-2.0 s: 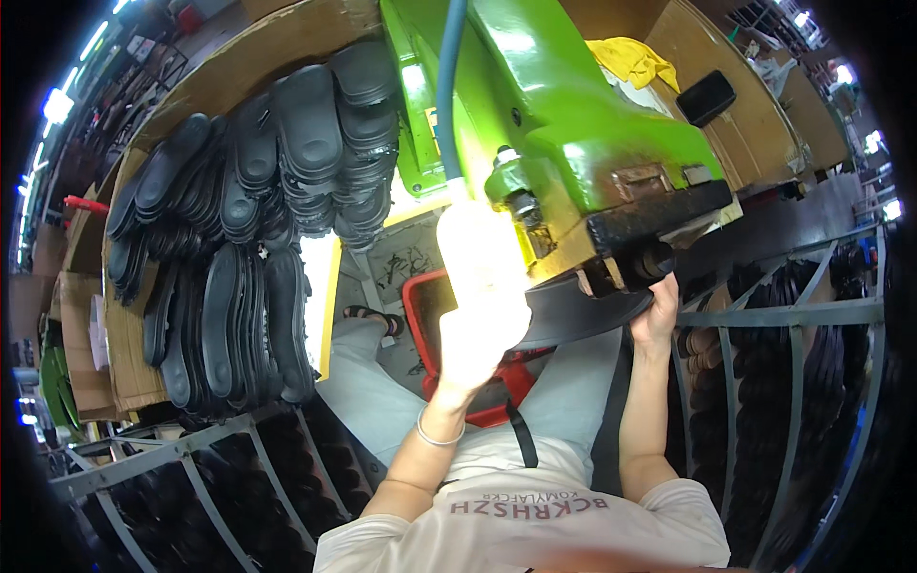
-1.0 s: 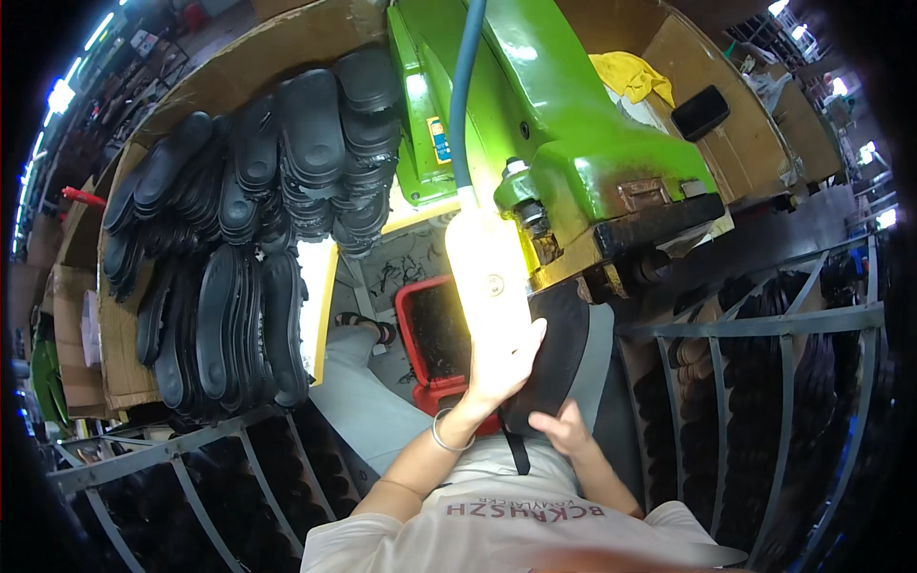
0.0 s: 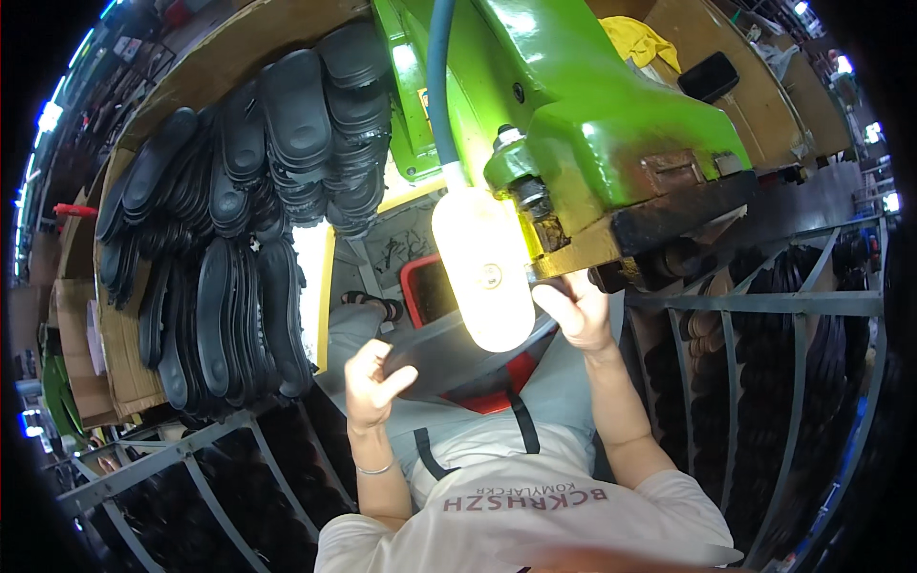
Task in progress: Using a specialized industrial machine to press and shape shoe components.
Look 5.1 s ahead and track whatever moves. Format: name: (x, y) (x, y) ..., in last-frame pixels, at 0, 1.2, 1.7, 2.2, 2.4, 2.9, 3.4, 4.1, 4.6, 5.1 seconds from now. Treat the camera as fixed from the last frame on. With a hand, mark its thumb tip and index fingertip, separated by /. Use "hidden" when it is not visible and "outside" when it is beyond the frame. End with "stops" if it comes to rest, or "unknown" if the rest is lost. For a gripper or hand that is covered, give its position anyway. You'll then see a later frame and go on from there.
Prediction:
black shoe sole: (461, 351) (501, 334) (476, 334) (752, 141) (669, 77) (615, 51) (615, 51) hidden hidden hidden
black shoe sole: (297, 106) (297, 106) (297, 106) (297, 106) (297, 106) (291, 107) (465, 359) (578, 324) (530, 313) (528, 316)
left hand: (419, 372)/(405, 359) (421, 336)/(406, 317) (446, 365)/(431, 349) (496, 278)/(495, 285) (485, 321)/(481, 324) (332, 139)/(283, 131) (449, 377)/(413, 314) (527, 306)/(521, 296) (460, 326)/(455, 302) (466, 347)/(461, 334)
right hand: (537, 288)/(538, 268) (574, 271)/(577, 254) (552, 293)/(557, 268) (598, 165)/(599, 148) (575, 94)/(589, 92) (561, 131)/(573, 106) (528, 354)/(517, 329) (618, 370)/(616, 330) (611, 287)/(613, 260) (606, 275)/(611, 248)

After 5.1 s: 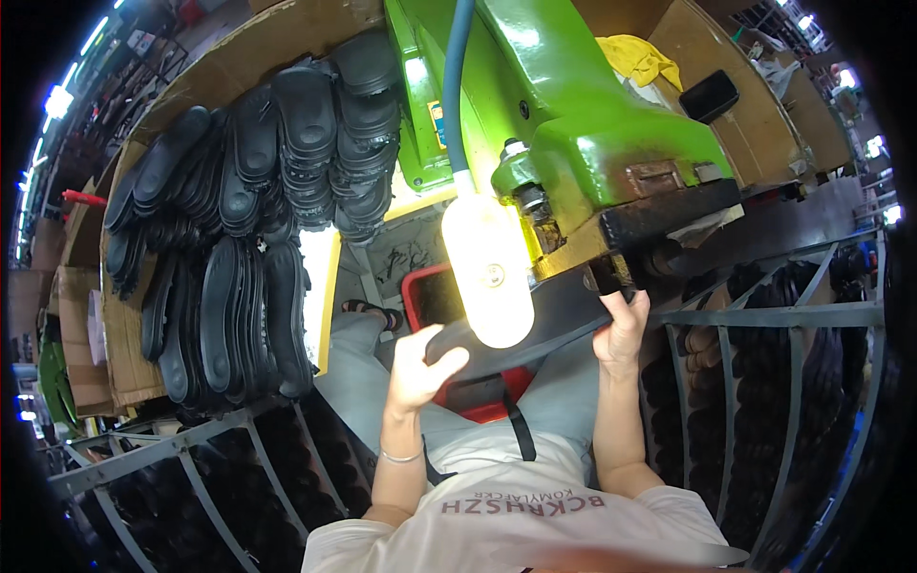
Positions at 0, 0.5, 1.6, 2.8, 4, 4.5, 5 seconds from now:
black shoe sole: (527, 324) (503, 348) (539, 341) (574, 345) (507, 321) (512, 329) (566, 305)
left hand: (466, 353)/(461, 340) (457, 387)/(451, 370) (529, 340)/(520, 324) (528, 331)/(522, 316) (474, 345)/(465, 327) (448, 320)/(439, 307) (519, 295)/(506, 288)
right hand: (604, 285)/(609, 260) (550, 292)/(561, 250) (586, 291)/(589, 274) (606, 397)/(607, 368) (616, 275)/(622, 239) (603, 265)/(604, 241) (673, 246)/(671, 229)

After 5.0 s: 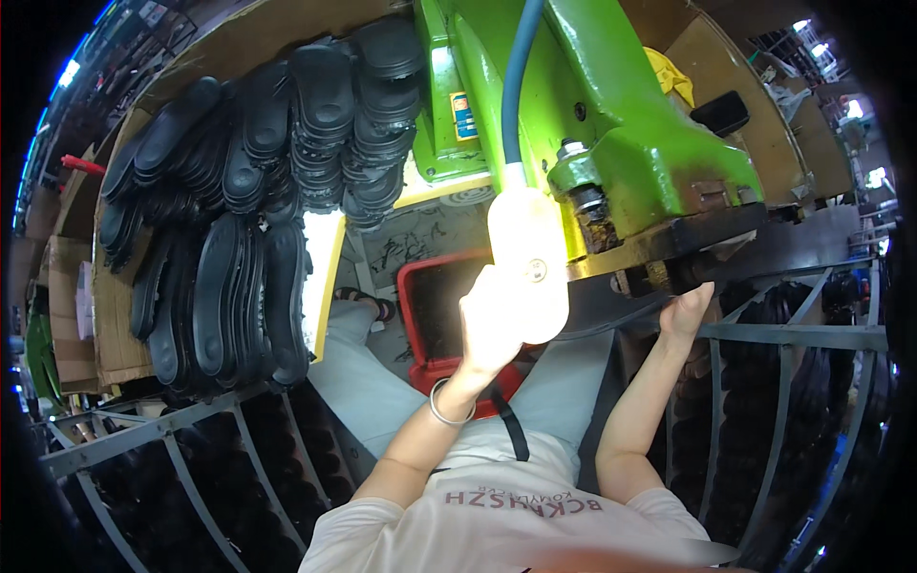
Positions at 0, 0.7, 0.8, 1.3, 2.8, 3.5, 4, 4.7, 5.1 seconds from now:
black shoe sole: (587, 305) (507, 360) (526, 359) (735, 236) (643, 100) stops
black shoe sole: (322, 89) (322, 89) (322, 89) (322, 89) (528, 362) (600, 337) (579, 313) (505, 368) (567, 349)
left hand: (533, 292)/(521, 284) (458, 390)/(444, 385) (501, 402)/(491, 390) (448, 244)/(446, 235) (511, 354)/(518, 300) (542, 309)/(535, 294) (523, 330)/(521, 301) (469, 400)/(469, 373) (551, 300)/(546, 294)
right hand: (683, 257)/(683, 241) (541, 295)/(553, 260) (538, 291)/(550, 262) (727, 235)/(731, 231) (542, 393)/(551, 361) (631, 357)/(641, 324) (656, 254)/(660, 223) (535, 304)/(543, 267) (541, 407)/(539, 378)

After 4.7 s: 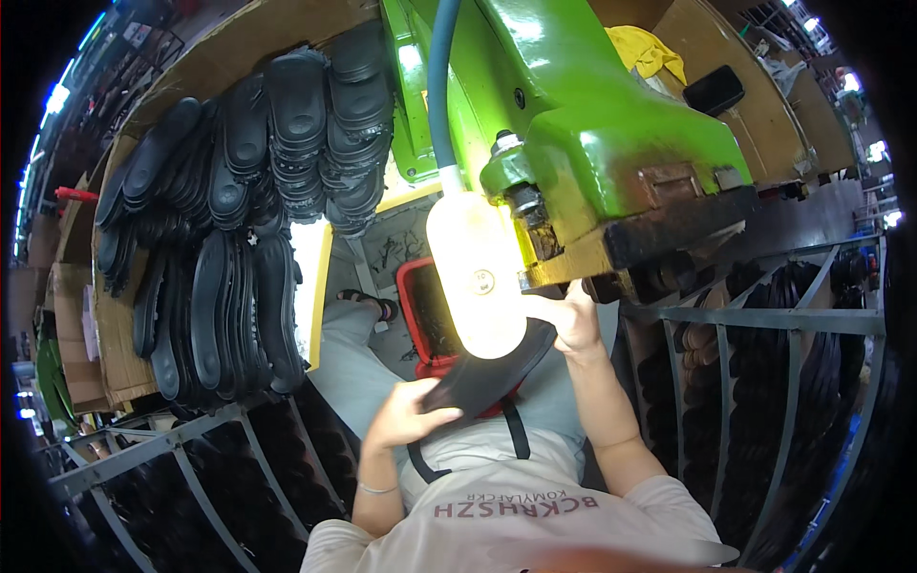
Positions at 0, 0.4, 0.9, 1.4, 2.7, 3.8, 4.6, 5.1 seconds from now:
black shoe sole: (490, 372) (553, 350) (568, 321) (466, 362) (472, 337) (580, 299) (437, 360) (592, 128)
left hand: (459, 405)/(458, 377) (536, 300)/(531, 294) (509, 330)/(492, 304) (427, 373)/(414, 362) (403, 343)/(390, 322) (501, 343)/(487, 319) (363, 383)/(360, 367) (583, 185)/(582, 181)
right hand: (518, 305)/(524, 266) (535, 408)/(534, 377) (646, 292)/(641, 267) (531, 300)/(536, 265) (559, 286)/(560, 266) (599, 298)/(599, 272) (518, 313)/(517, 300) (630, 275)/(632, 262)

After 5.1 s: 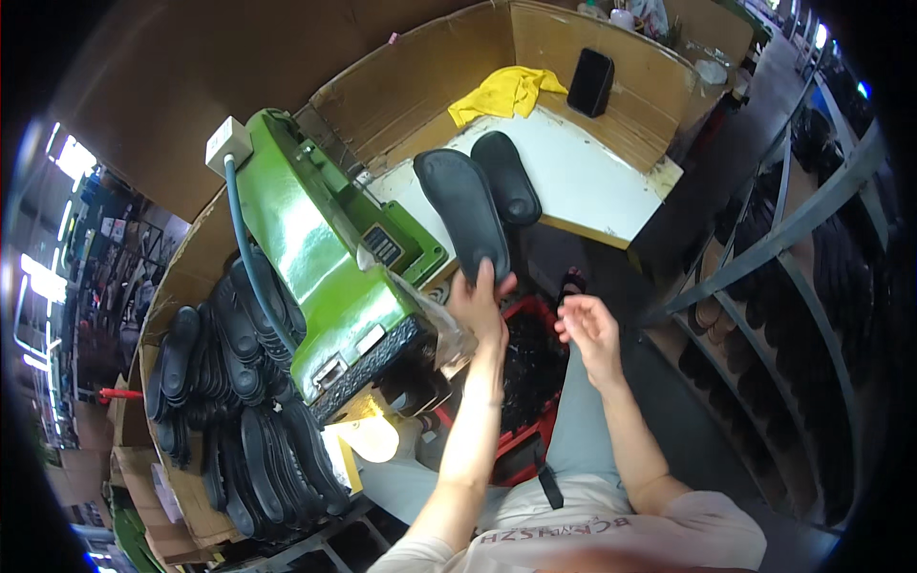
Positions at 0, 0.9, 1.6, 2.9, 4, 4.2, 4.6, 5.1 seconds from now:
black shoe sole: (464, 215) (409, 187) stops
black shoe sole: (245, 304) (235, 303) (496, 419) (431, 445) (482, 434) (502, 407) (529, 411) (516, 384)
left hand: (484, 267)/(485, 261) (261, 328)/(225, 335) (484, 404)/(480, 395) (415, 467)/(406, 457) (490, 431)/(480, 411) (487, 392)/(480, 383) (487, 408)/(473, 396) (477, 405)/(458, 389)
right hand: (566, 317)/(566, 302) (519, 372)/(518, 371) (523, 459)/(514, 429) (495, 373)/(491, 353) (481, 381)/(481, 353) (513, 426)/(513, 398) (590, 437)/(582, 412) (589, 329)/(584, 315)

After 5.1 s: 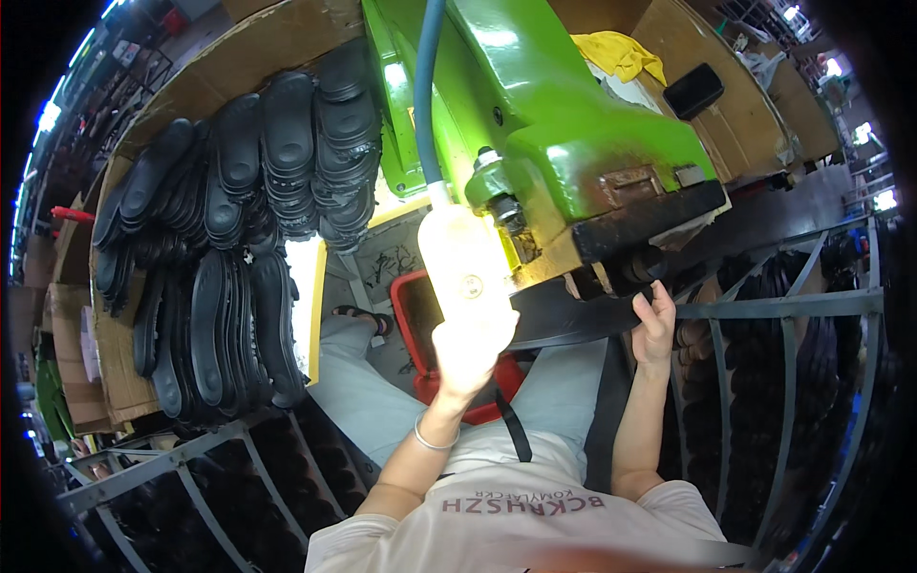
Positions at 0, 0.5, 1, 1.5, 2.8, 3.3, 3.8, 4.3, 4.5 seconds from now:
black shoe sole: (566, 317) (523, 329) (501, 365) (551, 342) (512, 323) (585, 315) (515, 315) (465, 345) (521, 310)
left hand: (513, 323)/(499, 299) (442, 331)/(432, 315) (483, 381)/(473, 361) (517, 320)/(507, 305) (484, 353)/(474, 334) (509, 337)/(515, 319) (453, 323)/(436, 310) (401, 372)/(391, 362) (479, 355)/(467, 339)
right hand: (640, 294)/(637, 280) (594, 268)/(587, 248) (503, 306)/(524, 260) (594, 354)/(596, 341) (544, 313)/(550, 287) (628, 306)/(622, 280) (573, 276)/(582, 245) (522, 312)/(522, 300) (534, 315)/(538, 286)

